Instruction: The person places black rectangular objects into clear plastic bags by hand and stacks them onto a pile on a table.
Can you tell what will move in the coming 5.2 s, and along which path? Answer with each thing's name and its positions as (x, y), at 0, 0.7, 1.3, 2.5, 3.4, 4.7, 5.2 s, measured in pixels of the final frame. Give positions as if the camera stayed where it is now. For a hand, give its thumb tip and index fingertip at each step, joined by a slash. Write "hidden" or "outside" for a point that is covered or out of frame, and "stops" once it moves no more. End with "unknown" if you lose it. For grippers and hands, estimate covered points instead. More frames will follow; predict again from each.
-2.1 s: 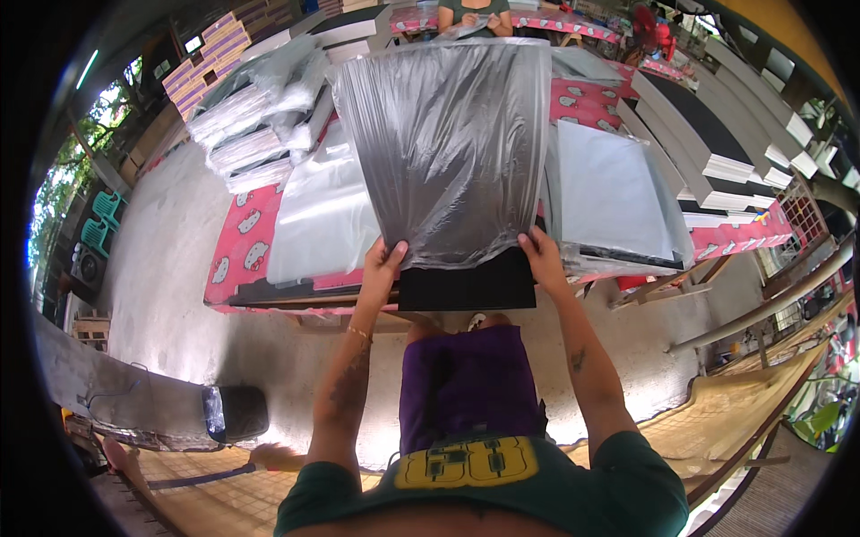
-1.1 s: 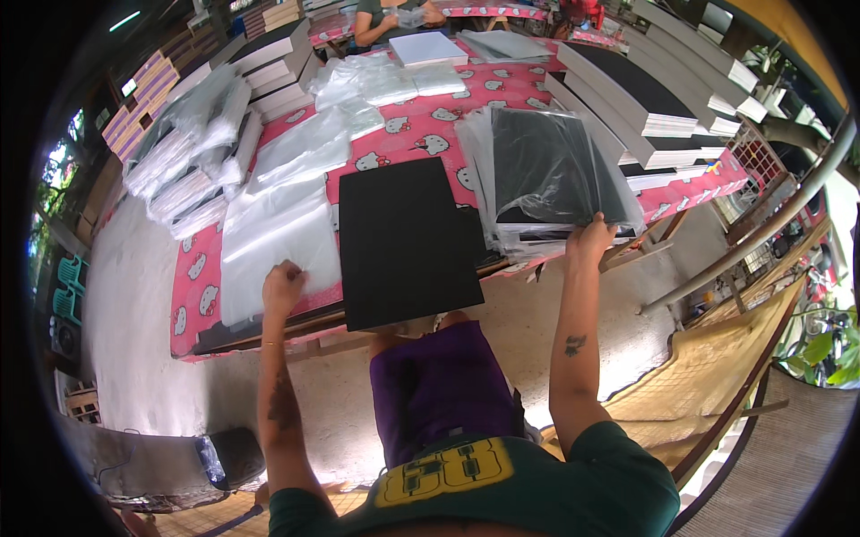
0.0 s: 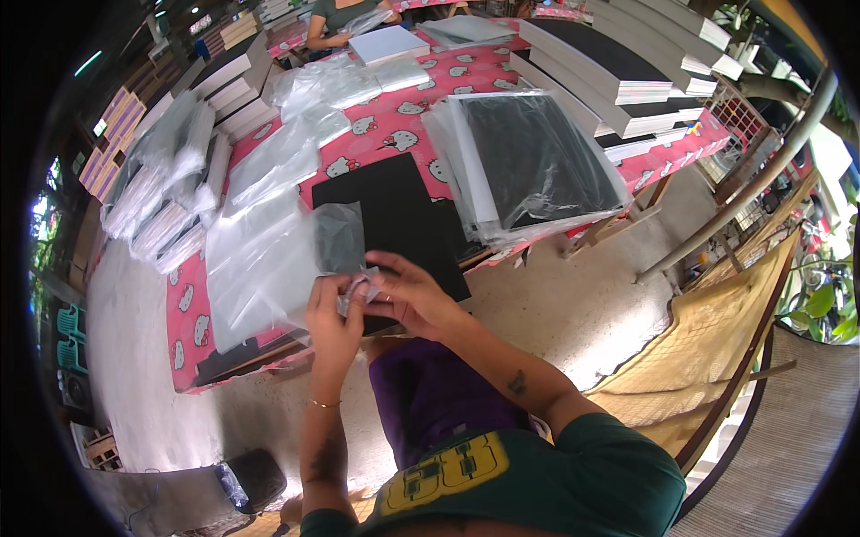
black and white board: (392, 226) (392, 226) (392, 226) (392, 226) (392, 226) (391, 300) (348, 162)
clear plastic bag: (302, 262) (331, 288) (329, 297) (455, 320) (428, 310) (403, 361) (340, 165)
left hand: (355, 285)/(347, 283) (378, 296)/(372, 296) (348, 283)/(345, 292) (362, 356)/(348, 358) (347, 345)/(365, 348) (280, 381)/(282, 373) (292, 281)/(295, 268)
right hand: (380, 277)/(367, 256) (391, 286)/(385, 281) (404, 296)/(400, 288) (511, 252)/(476, 250) (493, 253)/(469, 253) (521, 291)/(508, 270) (441, 213)/(435, 208)

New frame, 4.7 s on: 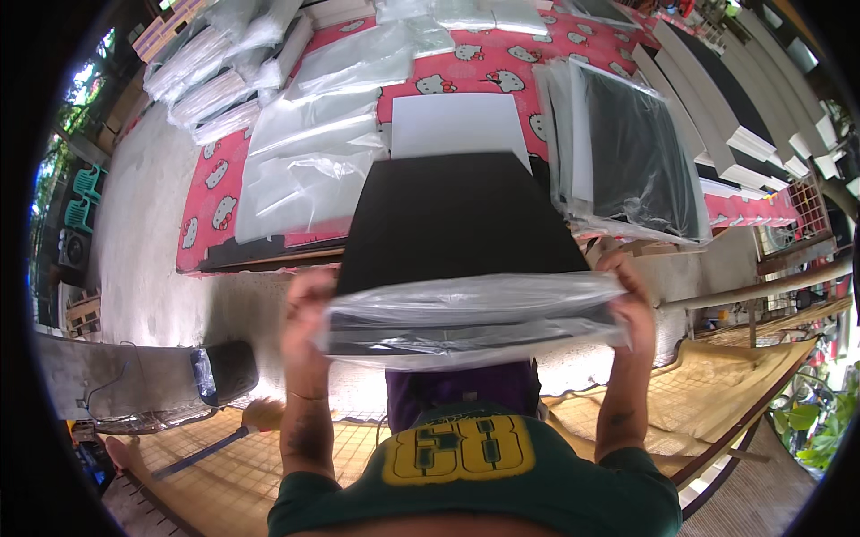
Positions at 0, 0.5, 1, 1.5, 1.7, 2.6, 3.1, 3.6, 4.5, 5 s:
black and white board: (460, 242) (448, 81) (464, 38) (635, 108) (631, 137) (645, 147) stops
clear plastic bag: (470, 320) (448, 81) (464, 37) (636, 108) (631, 137) (645, 147) stops
clear plastic bag: hidden hidden hidden (308, 181) (306, 188) (354, 198) (397, 213) (423, 194) (478, 181) (443, 200)
left hand: (312, 299)/(317, 289) (350, 184)/(356, 171) (374, 91)/(375, 96) (510, 228)/(511, 237) (364, 195)/(356, 172) (259, 153)/(266, 180) (350, 178)/(341, 174) (271, 190)/(272, 197) (422, 176)/(419, 185) (390, 170)/(388, 179)
right hand: (614, 290)/(606, 263) (535, 170)/(531, 163) (591, 171)/(579, 164) (675, 180)/(687, 183) (686, 191)/(690, 200) (479, 179)/(464, 164) (469, 184)/(452, 188) (600, 179)/(582, 180) (468, 214)/(478, 211) (469, 223)/(472, 207)

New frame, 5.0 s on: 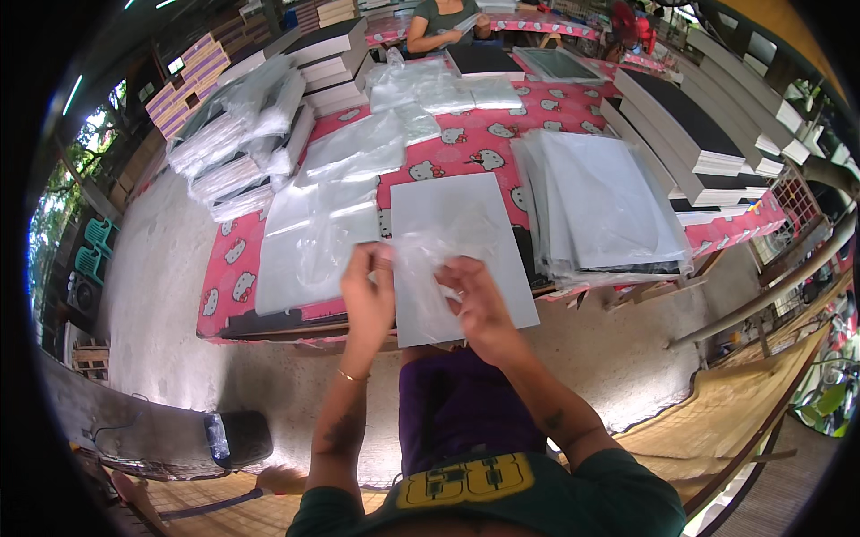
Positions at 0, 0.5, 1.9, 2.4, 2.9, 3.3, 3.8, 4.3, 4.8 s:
black and white board: (460, 248) (460, 248) (460, 248) (456, 261) (418, 163) (425, 187) (575, 164) (622, 197) (624, 204)
clear plastic bag: (433, 275) (429, 318) (448, 369) (468, 332) (414, 145) (427, 194) (574, 164) (620, 197) (622, 204)
left hand: (389, 253)/(387, 260) (405, 295)/(420, 264) (361, 353)/(371, 329) (392, 337)/(387, 318) (330, 217)/(335, 202) (376, 270)/(378, 273) (508, 241)/(512, 251) (561, 245)/(555, 253) (591, 275)/(585, 235)
right hand: (455, 292)/(457, 279) (461, 367)/(437, 336) (551, 377)/(529, 361) (544, 322)/(545, 302) (541, 184)/(529, 168) (516, 240)/(521, 233) (654, 212)/(651, 204) (671, 257)/(682, 250) (680, 251)/(673, 253)

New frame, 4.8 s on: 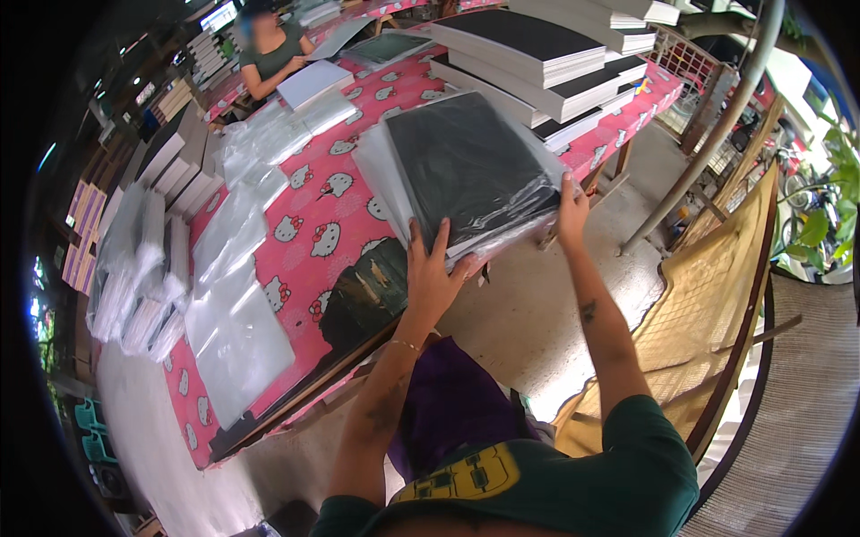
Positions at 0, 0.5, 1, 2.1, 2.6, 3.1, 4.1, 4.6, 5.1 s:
stack of bagged boards: (464, 177) (464, 174) (468, 176) (465, 226) (407, 199) (318, 197) (311, 204) (300, 214) (298, 218)
left hand: (472, 255)/(445, 219) (468, 252)/(445, 223) (467, 253)/(447, 226) (405, 234)/(414, 240) (344, 289)/(316, 252) (270, 270)/(262, 241) (256, 261)/(251, 233) (199, 53)/(203, 67) (256, 144)/(246, 111)
right hand: (568, 176)/(565, 179) (573, 170)/(573, 177) (564, 186)/(572, 185) (533, 223)/(528, 235) (501, 248)/(509, 213) (390, 190)/(400, 143) (296, 143)/(294, 64) (296, 148)/(291, 67) (293, 146)/(291, 74)

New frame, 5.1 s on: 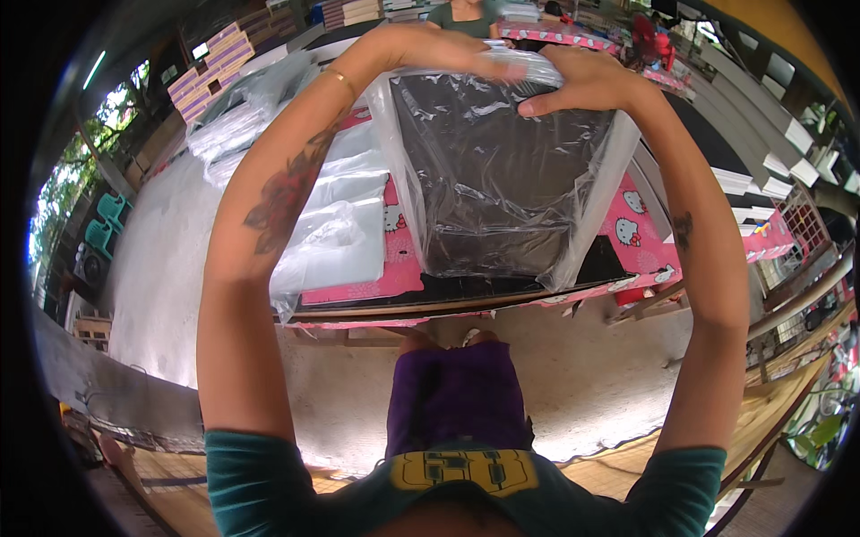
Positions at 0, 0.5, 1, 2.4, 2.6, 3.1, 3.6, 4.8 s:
stack of bagged boards: (500, 168) (515, 166) (506, 171) (509, 157) (517, 147) (366, 74) (230, 0) (248, 72)
left hand: (513, 92)/(498, 61) (497, 119)/(485, 50) (386, 20)/outside (453, 209)/(444, 190) (451, 227)/(442, 210) (306, 91)/(311, 118) (179, 31)/(203, 26) (204, 87)/(206, 99)
right hand: (534, 114)/(546, 60) (506, 28)/(514, 16) (649, 33)/(625, 18) (576, 224)/(573, 205) (567, 230)/(577, 213) (453, 76)/(458, 95) outside (273, 59)/(277, 81)

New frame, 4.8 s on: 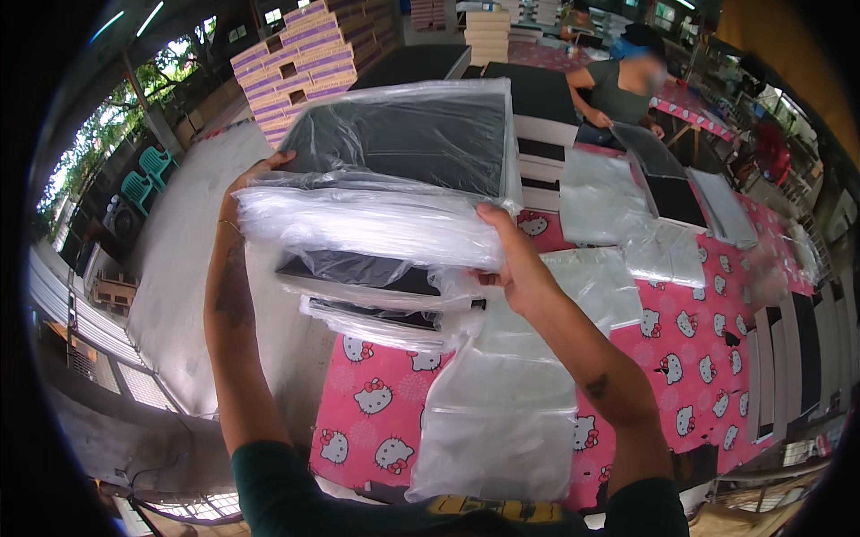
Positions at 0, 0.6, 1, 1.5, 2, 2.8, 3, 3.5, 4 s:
stack of black boards: (804, 349) (804, 349) (804, 349) (804, 349) (804, 349) (796, 362) (766, 398) (715, 416) (677, 409)
left hand: (282, 151)/(286, 170) (380, 377)/(372, 351) (521, 461)/(527, 425) (541, 426)/(541, 399) (794, 401)/(775, 382) (792, 389)/(778, 389) (759, 428)/(753, 420) (684, 474)/(667, 453) (635, 481)/(632, 451)
right hand: (481, 200)/(464, 222) (607, 425)/(627, 404) (601, 446)/(623, 423) (781, 435)/(783, 426) (779, 418)/(791, 412) (780, 430)/(791, 426) (788, 450)/(772, 438) (737, 462)/(739, 438) (701, 469)/(715, 435)

